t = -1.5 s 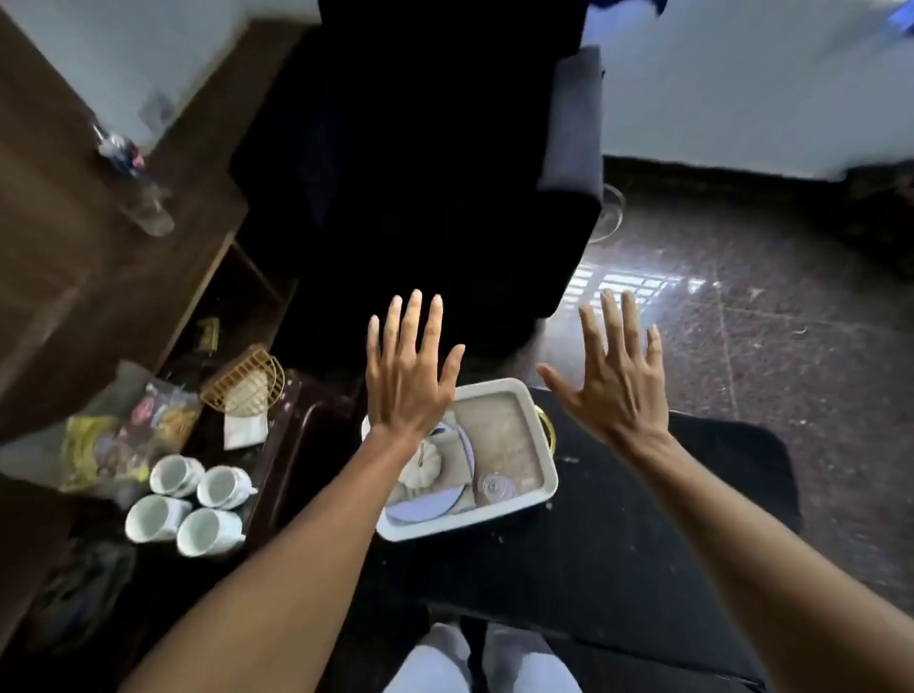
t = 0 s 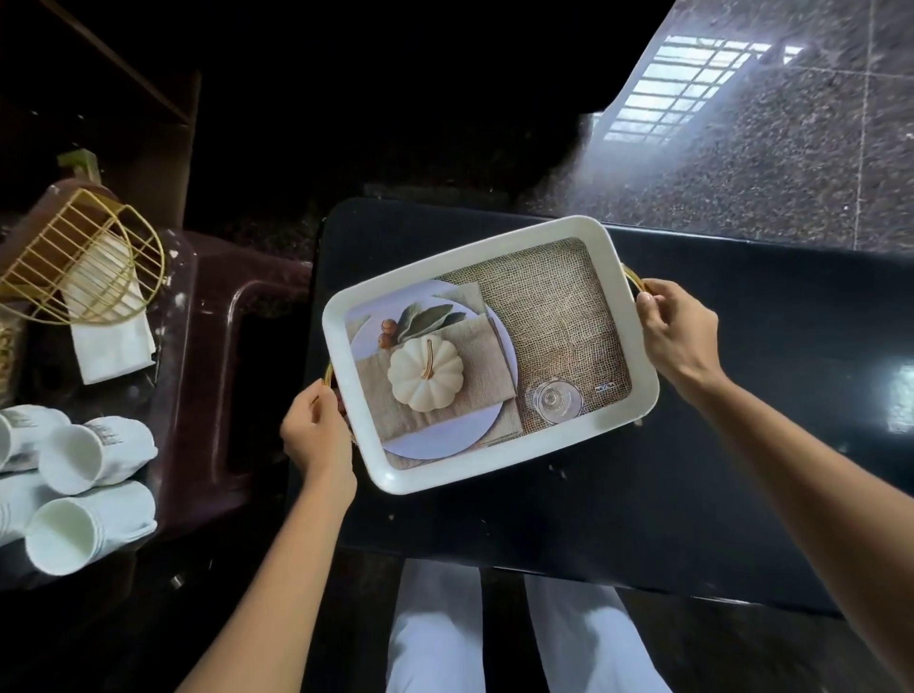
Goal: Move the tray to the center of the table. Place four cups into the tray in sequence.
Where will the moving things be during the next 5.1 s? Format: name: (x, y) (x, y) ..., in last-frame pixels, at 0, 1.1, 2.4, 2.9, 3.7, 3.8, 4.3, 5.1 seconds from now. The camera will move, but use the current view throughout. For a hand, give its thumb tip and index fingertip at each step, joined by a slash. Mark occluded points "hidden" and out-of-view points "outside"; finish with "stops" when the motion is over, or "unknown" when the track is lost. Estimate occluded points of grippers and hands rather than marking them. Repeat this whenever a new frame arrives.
white tray with gold handles: (490, 354) (629, 412) (663, 398) stops
white cup: (89, 527) (89, 527) (89, 527) (89, 527) (89, 527) (89, 527) (95, 531) (417, 514)
left hand: (322, 392)/(318, 379) (499, 380)/(494, 359) (448, 427)/(450, 402) (205, 547)/(207, 516) (41, 574)/(62, 553) (48, 566)/(71, 543) (61, 564)/(76, 548) (369, 507)/(382, 486)
right hand: (646, 292)/(639, 284) (857, 447)/(850, 423) (750, 425)/(774, 382) (470, 436)/(507, 379) (139, 549)/(142, 510) (136, 548)/(134, 512) (134, 550)/(136, 534) (462, 541)/(465, 520)

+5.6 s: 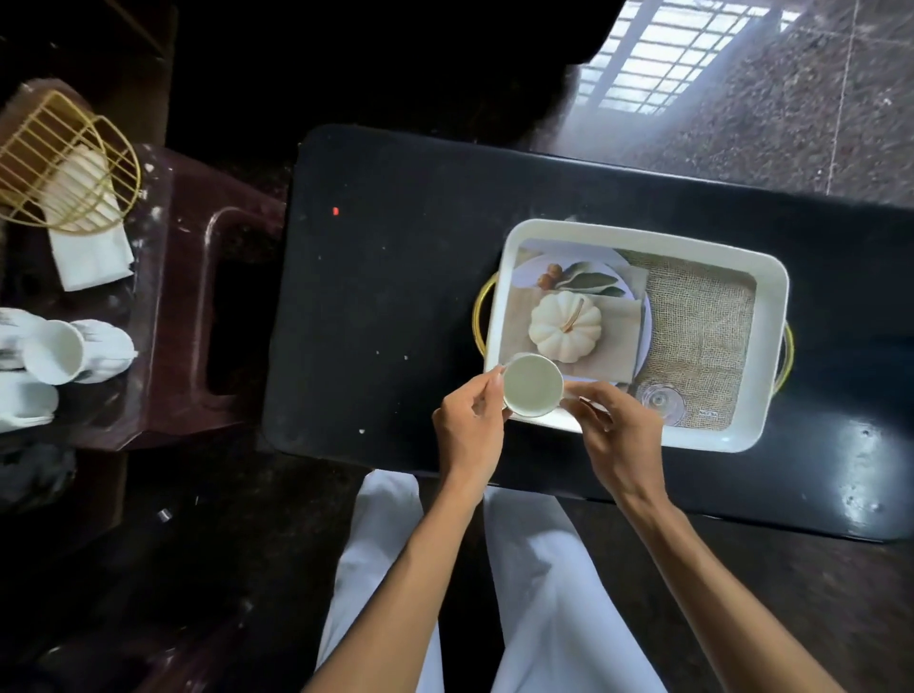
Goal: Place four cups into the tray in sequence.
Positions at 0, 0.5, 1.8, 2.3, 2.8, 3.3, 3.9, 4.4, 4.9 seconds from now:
white ribbed cup: (77, 351) (77, 351) (77, 351) (77, 351) (78, 350) (88, 349) (283, 362) (609, 384) (626, 393)
left hand: (494, 376)/(503, 366) (498, 374)/(508, 367) (295, 379)/(308, 354) (30, 420)/(45, 399) outside (12, 381)/(16, 359) (223, 365)/(238, 348) (576, 384)/(579, 360) (592, 385)/(599, 369)
right hand: (566, 403)/(565, 393) (568, 400)/(566, 388) (457, 373)/(454, 334) (156, 363)/(151, 337) (107, 366)/(103, 346) (116, 360)/(117, 352) (318, 379)/(316, 366) (643, 417)/(648, 395) (670, 417)/(672, 402)

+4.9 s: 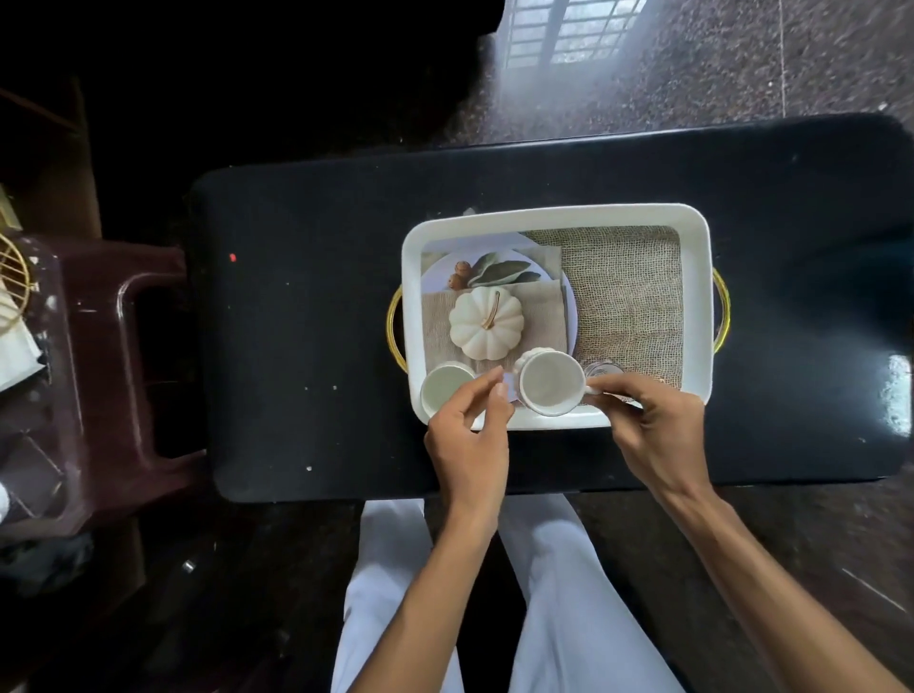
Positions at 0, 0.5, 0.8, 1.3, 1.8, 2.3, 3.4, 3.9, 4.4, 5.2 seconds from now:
white ribbed cup: (551, 381) (538, 389) (537, 394) (532, 395) hidden hidden (530, 397) stops
white cup: outside outside outside outside outside outside (15, 498) (303, 366) (444, 322) (449, 331)
left hand: (499, 386)/(503, 368) (444, 375)/(456, 360) (440, 384)/(452, 369) (418, 399)/(430, 383) (217, 485)/(218, 463) outside outside (235, 384)/(245, 359) (396, 324)/(406, 316) (409, 334)/(418, 321)
right hand: (599, 399)/(595, 384) (584, 403)/(577, 385) (583, 406)/(574, 388) (571, 410)/(566, 376) (408, 422)/(389, 389) (33, 506)/(14, 483) (15, 509)/(6, 497) (338, 372)/(327, 361) (488, 327)/(480, 310) (492, 331)/(486, 317)

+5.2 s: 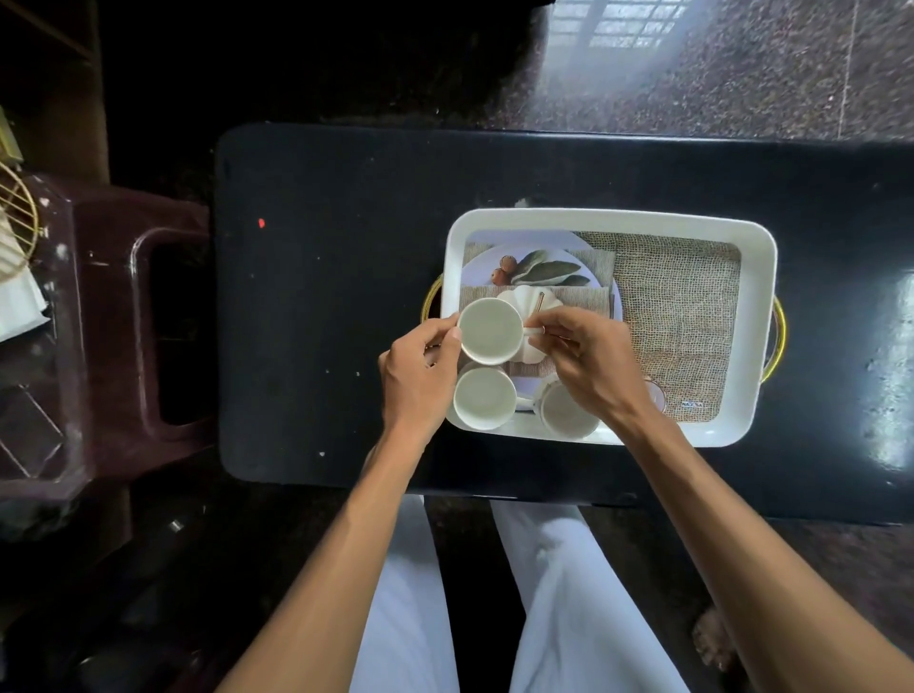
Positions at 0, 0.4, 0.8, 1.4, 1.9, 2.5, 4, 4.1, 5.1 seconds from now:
white ribbed cup: outside outside outside outside outside outside (595, 305) (593, 311) (575, 340)
left hand: (450, 330)/(460, 316) (448, 330)/(457, 314) (341, 319)/(363, 302) outside outside outside (563, 296)/(567, 289) (564, 304)/(568, 295) (512, 331)/(521, 318)
right hand: (538, 336)/(533, 321) (536, 341)/(529, 325) (526, 337)/(517, 303) (76, 416)/(56, 392) outside outside (641, 328)/(640, 303) (640, 331)/(637, 308) (627, 356)/(617, 335)

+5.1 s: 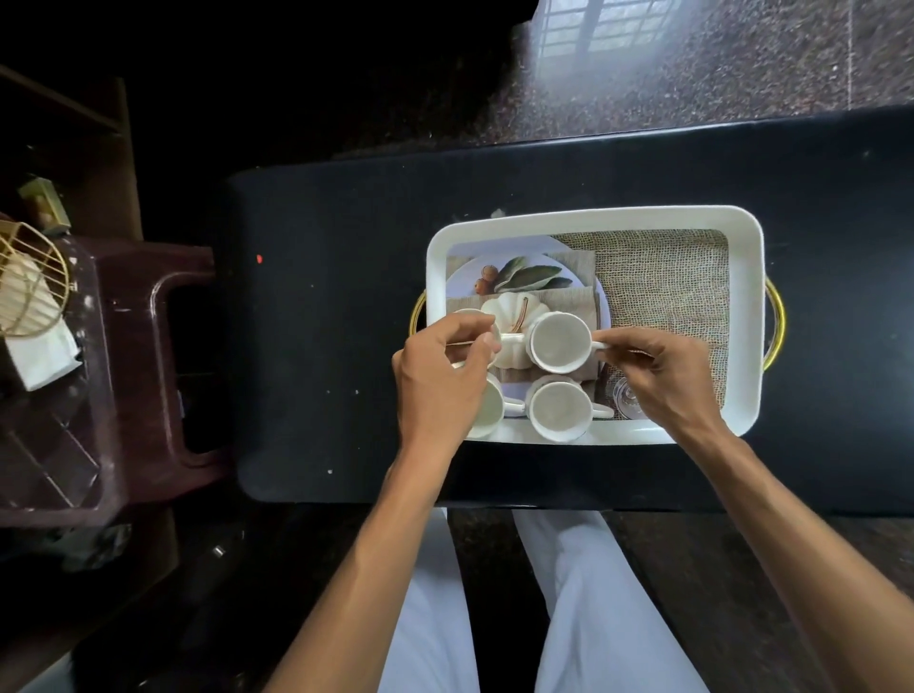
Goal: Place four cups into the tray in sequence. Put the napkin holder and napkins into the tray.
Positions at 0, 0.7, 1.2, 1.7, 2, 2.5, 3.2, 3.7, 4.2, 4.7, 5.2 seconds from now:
gold wire napkin holder: (30, 279) (30, 279) (30, 279) (30, 279) (10, 259) (92, 395) (678, 451) (683, 375) (674, 359) (668, 358) (665, 362)

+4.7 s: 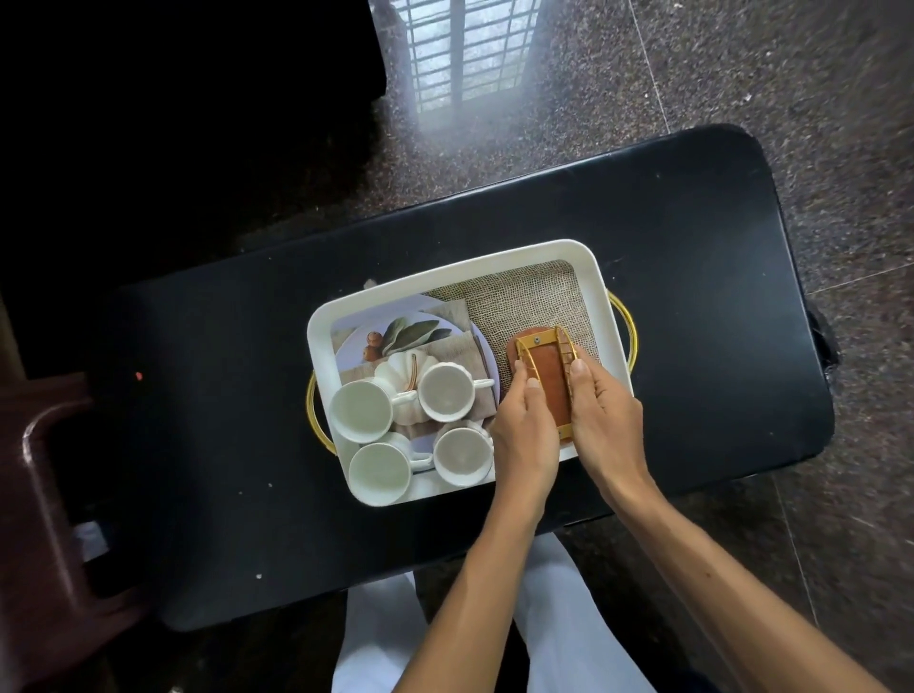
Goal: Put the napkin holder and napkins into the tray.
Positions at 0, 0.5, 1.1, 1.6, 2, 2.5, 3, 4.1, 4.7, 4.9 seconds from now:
white paper napkins: outside outside outside outside outside outside (247, 505) (560, 380) (555, 388) (555, 388)
left hand: (532, 376)/(539, 356) (201, 493)/(227, 454) outside outside outside outside (207, 452)/(198, 435) (550, 331)/(557, 324) (506, 333)/(543, 306) (459, 341)/(495, 305)
right hand: (584, 361)/(546, 370) (519, 339)/(503, 308) outside outside outside outside (303, 532)/(271, 525) (571, 439)/(584, 427) (601, 436)/(611, 436) (613, 434)/(620, 428)

